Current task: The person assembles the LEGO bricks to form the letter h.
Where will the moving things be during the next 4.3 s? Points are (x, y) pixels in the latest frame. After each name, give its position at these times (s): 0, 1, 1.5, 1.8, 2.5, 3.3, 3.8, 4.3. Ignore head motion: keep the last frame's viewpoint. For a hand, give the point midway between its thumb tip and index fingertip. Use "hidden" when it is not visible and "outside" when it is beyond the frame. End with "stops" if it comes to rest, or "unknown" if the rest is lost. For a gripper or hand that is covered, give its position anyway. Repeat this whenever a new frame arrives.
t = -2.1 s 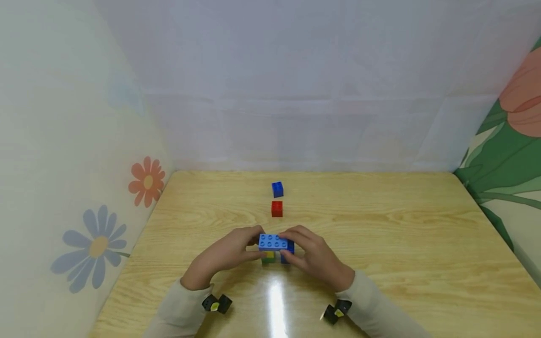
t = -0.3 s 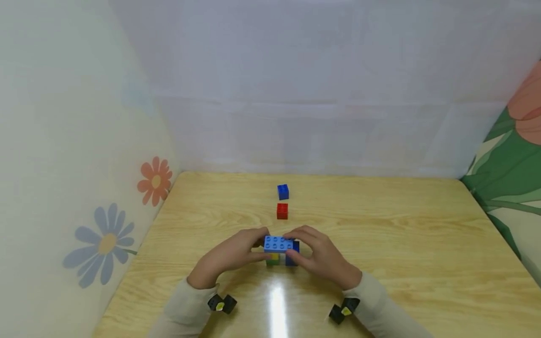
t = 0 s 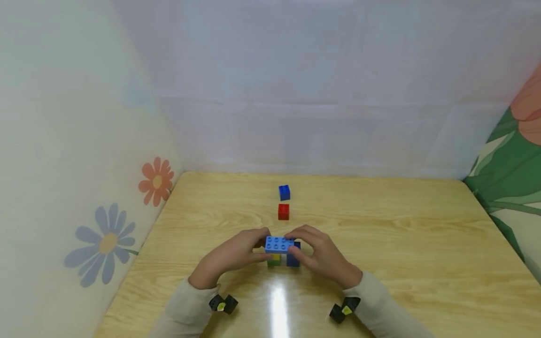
right hand: (269, 242) (281, 218) (273, 211) (272, 210) (271, 209) (272, 210) stops

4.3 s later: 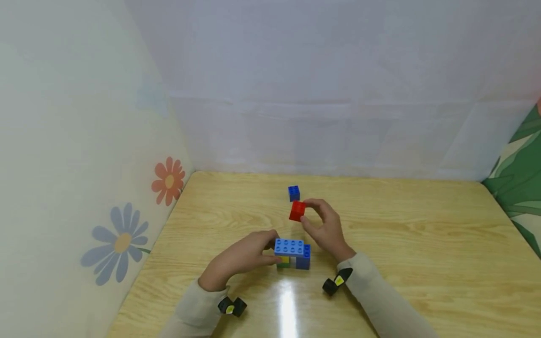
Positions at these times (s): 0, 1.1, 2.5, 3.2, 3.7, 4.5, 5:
red square LEGO brick: (298, 211) (286, 227) (280, 239) stops
right hand: (285, 209) (275, 224) (267, 237) (266, 240) stops

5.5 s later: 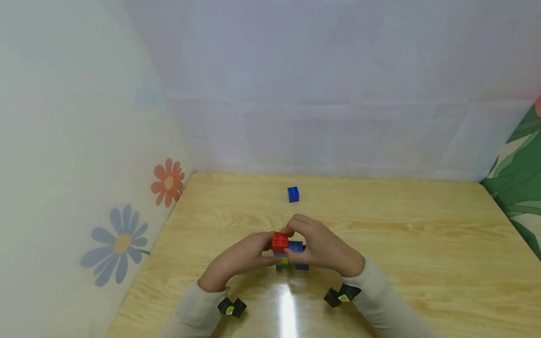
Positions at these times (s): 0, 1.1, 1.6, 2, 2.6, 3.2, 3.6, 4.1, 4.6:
dark blue square LEGO brick: (293, 194) (293, 194) (293, 194) (293, 194) (293, 194) (292, 194) (292, 196) (297, 204) (300, 208)
right hand: (266, 243) (281, 216) (286, 207) (287, 202) (280, 192) (277, 192) (278, 193) (284, 200) (289, 206)

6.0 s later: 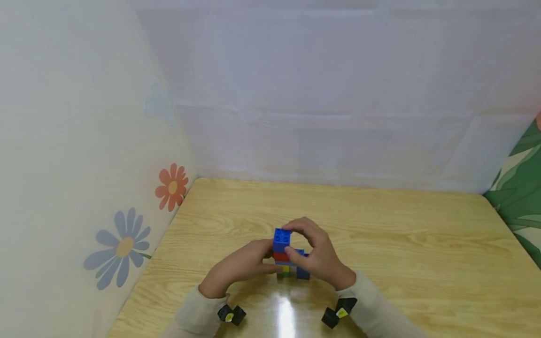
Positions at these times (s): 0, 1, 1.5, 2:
left hand: (269, 258) (269, 257) (265, 257) (256, 255)
right hand: (267, 237) (266, 238) (268, 236) (291, 259)

